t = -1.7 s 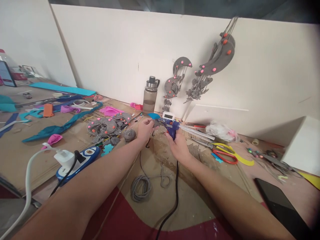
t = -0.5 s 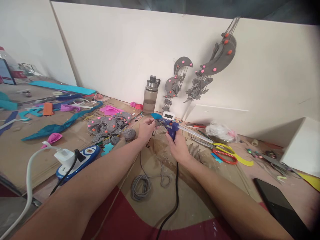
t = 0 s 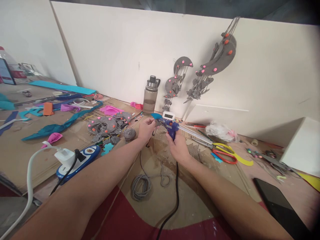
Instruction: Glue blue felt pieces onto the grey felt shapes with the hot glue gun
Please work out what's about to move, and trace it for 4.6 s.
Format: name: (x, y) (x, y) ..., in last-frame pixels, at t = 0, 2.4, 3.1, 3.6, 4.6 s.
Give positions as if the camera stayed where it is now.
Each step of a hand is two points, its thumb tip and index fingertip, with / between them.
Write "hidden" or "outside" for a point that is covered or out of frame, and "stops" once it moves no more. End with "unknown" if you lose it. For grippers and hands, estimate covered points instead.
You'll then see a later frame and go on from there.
blue hot glue gun: (171, 127) (178, 124) (180, 138) stops
grey felt shape with blue felt piece: (157, 119) hidden (168, 118) (169, 118) (171, 122)
right hand: (168, 134)/(169, 128) (173, 130)/(174, 127) (171, 126)/(172, 125) (173, 125)/(173, 126) (179, 124)/(178, 125)

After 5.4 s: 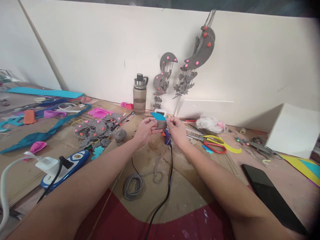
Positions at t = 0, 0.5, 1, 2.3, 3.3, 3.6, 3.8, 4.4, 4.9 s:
right hand: (167, 121)/(166, 123) (163, 122)/(164, 125) (161, 127)/(163, 128) stops

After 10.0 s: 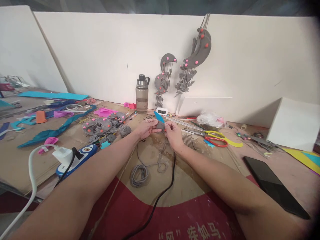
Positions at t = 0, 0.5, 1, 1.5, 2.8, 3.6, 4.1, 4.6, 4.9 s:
blue hot glue gun: hidden hidden hidden (168, 132) (168, 132) (168, 132) (168, 132) (169, 125) (175, 116)
grey felt shape with blue felt piece: (160, 121) (161, 120) (160, 120) (163, 118) (167, 120) (161, 115) (149, 110) stops
left hand: (159, 121)/(159, 123) (160, 121)/(159, 122) (160, 121)/(160, 123) (168, 128)/(163, 122) (166, 121)/(164, 121) (158, 114)/(157, 115) (145, 111)/(145, 111) (147, 111)/(147, 111) (147, 112)/(145, 111)
right hand: (166, 123)/(165, 126) (166, 123)/(165, 125) (166, 123)/(165, 125) (169, 122)/(168, 124) (167, 121)/(167, 123) (164, 123)/(162, 125) (169, 118)/(169, 121) (170, 130)/(172, 131) (173, 123)/(175, 121)

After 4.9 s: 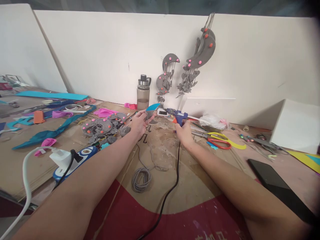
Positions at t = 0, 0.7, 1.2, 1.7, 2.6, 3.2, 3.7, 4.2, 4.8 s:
blue hot glue gun: (179, 117) (172, 119) (171, 120) (170, 120) (170, 121) (171, 121) (172, 119) stops
grey felt shape with blue felt piece: (151, 110) (156, 112) (158, 112) (157, 112) (158, 112) (158, 112) (156, 111) stops
left hand: (149, 113)/(147, 112) (153, 113)/(152, 112) (155, 114)/(154, 114) (155, 114)/(154, 114) (155, 114)/(154, 115) (155, 114)/(154, 114) (154, 113)/(152, 113) stops
right hand: (175, 124)/(177, 122) (168, 126)/(169, 117) (166, 127)/(168, 116) (167, 127)/(168, 117) (166, 128)/(168, 118) (167, 128)/(168, 118) (169, 126)/(171, 118) stops

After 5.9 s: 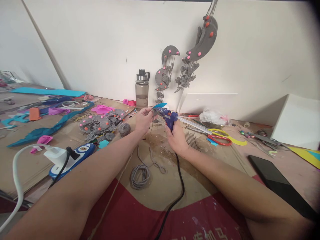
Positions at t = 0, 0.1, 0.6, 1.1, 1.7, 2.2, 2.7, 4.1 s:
blue hot glue gun: (170, 117) (170, 117) (172, 116) (175, 114) (171, 124) (168, 126) stops
grey felt shape with blue felt piece: (158, 108) (158, 108) (156, 107) (155, 106) (159, 106) (166, 110) (168, 113) (167, 114)
left hand: (155, 110)/(154, 110) (155, 110)/(154, 110) (153, 109)/(151, 109) (152, 109)/(150, 109) (155, 109)/(155, 108) (163, 115)/(165, 112) (165, 113)/(164, 113) (163, 112)/(161, 114)
right hand: (166, 125)/(167, 116) (166, 125)/(167, 117) (167, 123)/(171, 112) (170, 122)/(174, 112) (171, 125)/(176, 128) (166, 115)/(167, 116) (168, 119)/(166, 116) (171, 118)/(170, 118)

